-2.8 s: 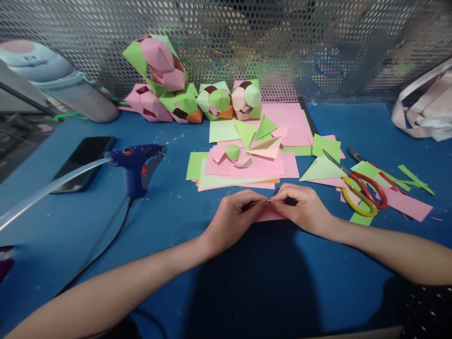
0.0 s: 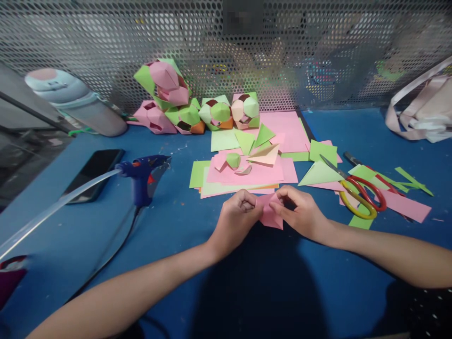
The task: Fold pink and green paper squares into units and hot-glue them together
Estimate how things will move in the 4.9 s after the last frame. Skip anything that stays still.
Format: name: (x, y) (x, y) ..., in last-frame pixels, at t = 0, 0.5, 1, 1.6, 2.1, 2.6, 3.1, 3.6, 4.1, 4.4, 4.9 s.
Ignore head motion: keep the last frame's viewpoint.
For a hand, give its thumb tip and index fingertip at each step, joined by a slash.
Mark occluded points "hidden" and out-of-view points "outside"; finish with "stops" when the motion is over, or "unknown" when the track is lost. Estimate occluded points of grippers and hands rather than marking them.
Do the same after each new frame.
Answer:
pink folded paper unit: (270, 211) (270, 218) (271, 213) (268, 216) (270, 216) (273, 218) (275, 220) (272, 218) (274, 219) (274, 216) (272, 210)
left hand: (262, 205)/(256, 209) (267, 205)/(261, 210) (264, 205)/(257, 212) (263, 204)/(258, 209) (266, 207)/(260, 212) (268, 207)/(264, 211) (271, 210)/(269, 210) (266, 210)/(263, 213) (267, 208)/(272, 210) (267, 208)/(270, 210) (266, 204)/(259, 209)
right hand: (275, 204)/(277, 205) (277, 211)/(269, 212) (276, 201)/(276, 199) (277, 212)/(269, 210) (277, 193)/(274, 203) (269, 208)/(268, 208) (273, 206)/(271, 210) (272, 208)/(271, 211) (275, 210)/(272, 212) (275, 208)/(271, 209) (275, 208)/(269, 201)

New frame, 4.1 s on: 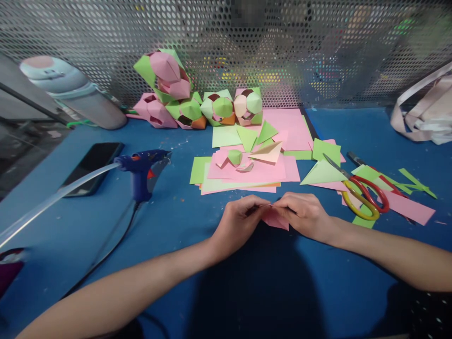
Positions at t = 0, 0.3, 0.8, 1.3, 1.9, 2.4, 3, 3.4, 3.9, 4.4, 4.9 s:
pink folded paper unit: (275, 218) (276, 215) (274, 209) (270, 208) stops
left hand: (269, 207)/(273, 208) (269, 207)/(272, 209) (268, 203)/(261, 207) (268, 208)/(263, 208) (270, 203)/(270, 208) (272, 205)/(275, 207) (267, 201)/(271, 205) (264, 200)/(271, 211) (266, 201)/(270, 201) (264, 198)/(267, 199) (267, 200)/(274, 204)
right hand: (277, 209)/(273, 211) (277, 206)/(272, 208) (277, 206)/(271, 199) (276, 209)/(272, 201) (277, 214)/(273, 211) (274, 206)/(272, 206) (277, 201)/(273, 206) (276, 202)/(274, 206) (276, 205)/(273, 208) (276, 201)/(274, 204) (276, 200)/(273, 201)

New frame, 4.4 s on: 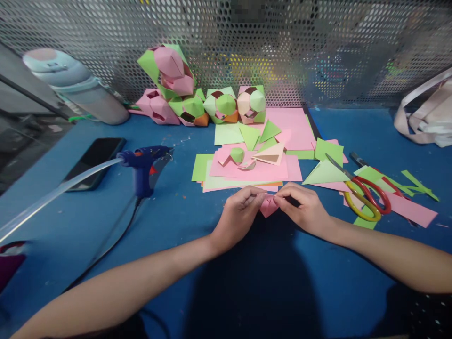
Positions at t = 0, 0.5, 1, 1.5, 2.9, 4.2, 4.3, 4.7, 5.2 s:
left hand: (266, 197)/(269, 198) (269, 199)/(276, 203) (269, 197)/(265, 200) (275, 203)/(269, 204) (270, 206)/(268, 207) (265, 204)/(267, 201) (265, 204)/(266, 200) (264, 204)/(266, 201) (267, 197)/(267, 194)
right hand: (278, 200)/(276, 203) (278, 199)/(275, 200) (276, 203)/(275, 198) (275, 203)/(276, 208) (274, 208)/(279, 212) (270, 198)/(274, 205) (269, 198)/(274, 205) (269, 199)/(275, 204) (271, 193)/(277, 202)

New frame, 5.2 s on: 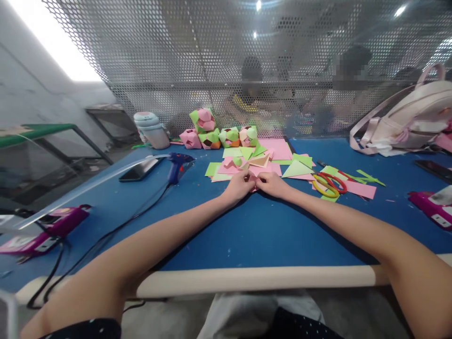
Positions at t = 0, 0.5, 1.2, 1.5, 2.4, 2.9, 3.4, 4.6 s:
pink folded paper unit: (255, 184) (253, 180) (251, 177) (252, 178) (239, 166) (246, 163) stops
light green paper triangle: (296, 169) (296, 169) (296, 169) (296, 169) (296, 171) (294, 178) (288, 170) (263, 193)
left hand: (254, 182)/(255, 181) (253, 182)/(254, 182) (253, 182)/(252, 181) (252, 182)/(253, 182) (241, 170)/(241, 168) (243, 167)/(244, 163) (241, 168)/(243, 166) (255, 189)/(260, 186)
right hand: (257, 181)/(262, 187) (255, 181)/(261, 188) (253, 180)/(257, 187) (253, 180)/(260, 188) (298, 159)/(298, 160) (295, 168)/(294, 169) (294, 165)/(292, 162) (276, 191)/(272, 184)

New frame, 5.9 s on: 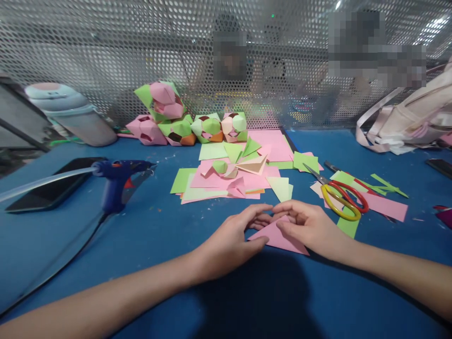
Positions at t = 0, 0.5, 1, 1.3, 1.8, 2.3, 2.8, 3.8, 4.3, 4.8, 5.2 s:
light green paper triangle: (281, 189) (285, 176) (297, 174) stops
pink creased paper square: (280, 235) (278, 241) (261, 220) (265, 216) (265, 217) (260, 225) (265, 212) (257, 214) stops
left hand: (266, 238)/(274, 209) (256, 237)/(271, 241) (249, 216)/(259, 222) (247, 217)/(259, 221) (251, 211)/(250, 197) (252, 216)/(261, 194) (253, 212)/(264, 188) (245, 207)/(254, 206) (242, 208)/(250, 214) stops
right hand: (281, 225)/(273, 214) (283, 209)/(277, 198) (269, 214)/(266, 210) (278, 204)/(275, 208) (277, 205)/(273, 206) (272, 215)/(267, 203) (270, 208)/(269, 206) (273, 214)/(265, 217) (275, 220)/(266, 222) (273, 225)/(270, 227) (273, 222)/(269, 223)

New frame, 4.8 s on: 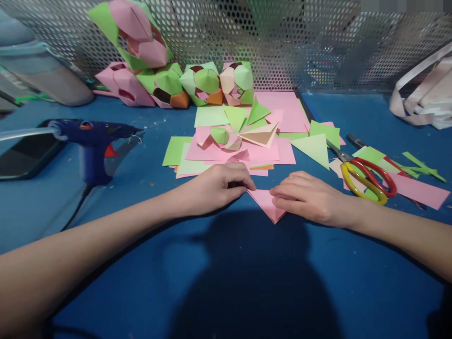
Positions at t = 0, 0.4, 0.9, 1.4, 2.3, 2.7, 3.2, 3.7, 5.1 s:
pink creased paper square: (270, 204) (271, 203) (277, 197) (277, 197) (277, 198) (276, 198) (276, 198) (275, 194) (280, 197)
left hand: (249, 188)/(257, 194) (248, 187)/(258, 191) (249, 185)/(262, 190) (249, 186)/(261, 189) (249, 186)/(262, 191) (250, 187)/(263, 190) (250, 186)/(262, 190) (275, 226)/(285, 207) (290, 249)/(277, 213)
right hand: (284, 207)/(279, 209) (284, 204)/(279, 204) (292, 194)/(280, 194) (292, 198)/(284, 200) (291, 200)/(284, 202) (291, 205)/(283, 205) (294, 205)/(282, 205) (291, 209)/(292, 211) (311, 203)/(294, 187)

